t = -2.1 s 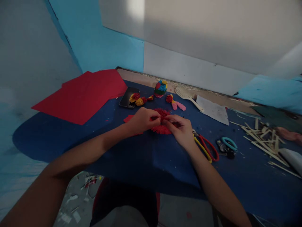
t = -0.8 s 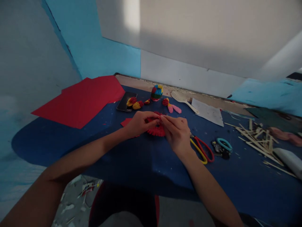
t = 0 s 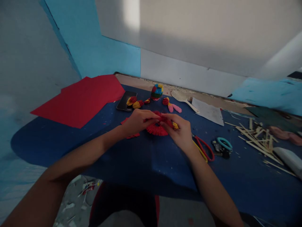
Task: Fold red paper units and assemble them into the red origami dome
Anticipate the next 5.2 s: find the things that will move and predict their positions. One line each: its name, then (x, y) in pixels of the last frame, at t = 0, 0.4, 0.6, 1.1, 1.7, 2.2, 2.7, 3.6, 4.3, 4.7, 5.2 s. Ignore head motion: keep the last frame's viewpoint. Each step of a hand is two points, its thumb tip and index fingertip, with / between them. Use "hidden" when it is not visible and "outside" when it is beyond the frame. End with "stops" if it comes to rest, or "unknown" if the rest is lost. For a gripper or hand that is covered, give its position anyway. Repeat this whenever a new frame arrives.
red origami dome: (158, 125) (158, 125) (158, 125) (158, 125) (158, 125) (158, 125) (158, 124) (151, 112) (152, 116) (150, 114) (155, 102)
folded red paper unit: (161, 119) (160, 121) (159, 122) (159, 119) (162, 121) (160, 120) (164, 123) (171, 123) (161, 101) (165, 101) (180, 100)
left hand: (159, 120)/(161, 120) (159, 123)/(162, 123) (156, 122)/(159, 123) (160, 118)/(157, 124) (162, 122)/(161, 122) (160, 121)/(161, 122) (151, 134)/(158, 129) (152, 108)/(154, 103) (156, 107)/(159, 111) (155, 101)/(158, 110) (145, 96)/(149, 92)
right hand: (161, 122)/(160, 117) (162, 122)/(160, 121) (163, 123)/(158, 122) (160, 125)/(157, 120) (164, 121)/(162, 122) (164, 122)/(158, 121) (169, 125)/(164, 126) (172, 125)/(170, 119) (161, 98)/(161, 101) (166, 98)/(168, 99) (178, 99)/(177, 102)

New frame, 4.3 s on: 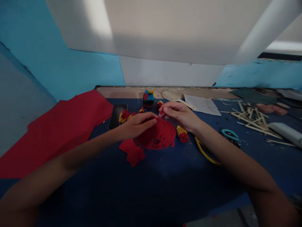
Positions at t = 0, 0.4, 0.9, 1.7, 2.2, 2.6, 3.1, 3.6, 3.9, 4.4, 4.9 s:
red origami dome: (157, 134) (154, 132) (155, 115) (146, 119) (147, 126) (147, 127) (148, 127) (149, 126) (148, 127) stops
folded red paper unit: (161, 113) (165, 110) (179, 104) (174, 110) (158, 112) (159, 112) (159, 113) (161, 112) (160, 112) (158, 117) (159, 116)
left hand: (157, 120)/(161, 123) (154, 114)/(159, 121) (141, 112)/(143, 105) (148, 114)/(151, 111) (151, 122)/(155, 116) (152, 123)/(155, 116) (150, 127)/(155, 117) (152, 125)/(154, 116) (154, 118)/(153, 116) (153, 119)/(152, 123) (145, 104)/(152, 118)
right hand: (162, 109)/(160, 112) (166, 107)/(166, 107) (178, 104)/(176, 106) (175, 108)/(176, 106) (157, 109)/(158, 108) (159, 111)/(161, 110) (159, 113)/(161, 111) (160, 111)/(162, 110) (160, 112)/(161, 111) (158, 116)/(159, 114) (159, 115)/(161, 113)

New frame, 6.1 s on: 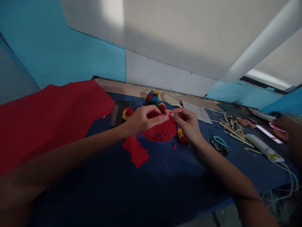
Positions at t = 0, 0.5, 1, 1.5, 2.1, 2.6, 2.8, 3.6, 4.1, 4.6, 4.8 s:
left hand: (167, 115)/(161, 118) (162, 110)/(164, 114) (154, 98)/(160, 112) (157, 101)/(162, 114) (167, 127)/(164, 116) (168, 130)/(166, 121) (169, 130)/(168, 122) (169, 130)/(167, 118) (169, 130)/(165, 118) (169, 130)/(165, 117) (168, 129)/(164, 114)
right hand: (170, 114)/(170, 114) (170, 114)/(170, 114) (171, 111)/(172, 112) (170, 110)/(171, 111) (172, 115)/(171, 115) (171, 117)/(170, 116) (173, 110)/(173, 108) (169, 115)/(169, 114) stops

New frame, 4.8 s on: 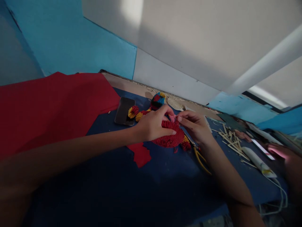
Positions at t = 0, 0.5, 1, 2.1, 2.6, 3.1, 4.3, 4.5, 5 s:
folded red paper unit: (176, 151) (176, 151) (176, 151) (176, 151) (176, 151) (176, 151) (179, 123) (178, 122) (177, 121)
left hand: (176, 133)/(173, 118) (176, 134)/(173, 118) (175, 133)/(172, 117) (175, 133)/(172, 117) (175, 135)/(174, 119) (174, 130)/(174, 121) (174, 132)/(172, 126) stops
right hand: (176, 118)/(177, 117) (176, 119)/(176, 118) (174, 123)/(173, 122) (174, 123)/(177, 122) (176, 125)/(176, 116) (181, 153)/(176, 147) (180, 122)/(176, 121) (179, 122)/(176, 121) (178, 122)/(174, 120)

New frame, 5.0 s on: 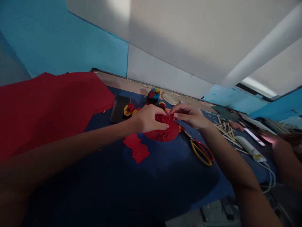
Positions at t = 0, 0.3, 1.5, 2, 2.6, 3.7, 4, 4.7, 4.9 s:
left hand: (169, 126)/(168, 122) (169, 126)/(168, 122) (168, 126)/(166, 121) (168, 128)/(166, 122) (168, 124)/(165, 116) (167, 123)/(166, 116) stops
right hand: (173, 116)/(169, 114) (171, 115)/(168, 114) (174, 122)/(172, 121) (171, 126)/(172, 120) (172, 116)/(173, 113) (171, 115)/(173, 114) (171, 114)/(173, 113) (169, 123)/(170, 119) (167, 123)/(169, 120)

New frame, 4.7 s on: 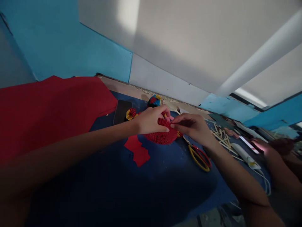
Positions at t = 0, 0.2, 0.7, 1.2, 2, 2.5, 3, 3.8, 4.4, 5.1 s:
red origami dome: (162, 132) (161, 133) (160, 130) (160, 129) (160, 132) (160, 132) (160, 132) (159, 132) (161, 124) (164, 126)
left hand: (169, 131)/(168, 118) (167, 133)/(168, 119) (167, 129)/(166, 118) (164, 134)/(166, 119) (167, 134)/(166, 129) (170, 132)/(163, 130) (170, 133)/(161, 131) (168, 132)/(158, 129) (168, 115)/(160, 120) unknown
right hand: (170, 128)/(172, 125) (168, 128)/(170, 126) (167, 125)/(173, 121) (168, 122)/(169, 122) (176, 114)/(177, 114) (172, 120)/(172, 118) (169, 121)/(170, 119) (165, 124)/(166, 117) (169, 131)/(168, 126) (170, 134)/(169, 129)

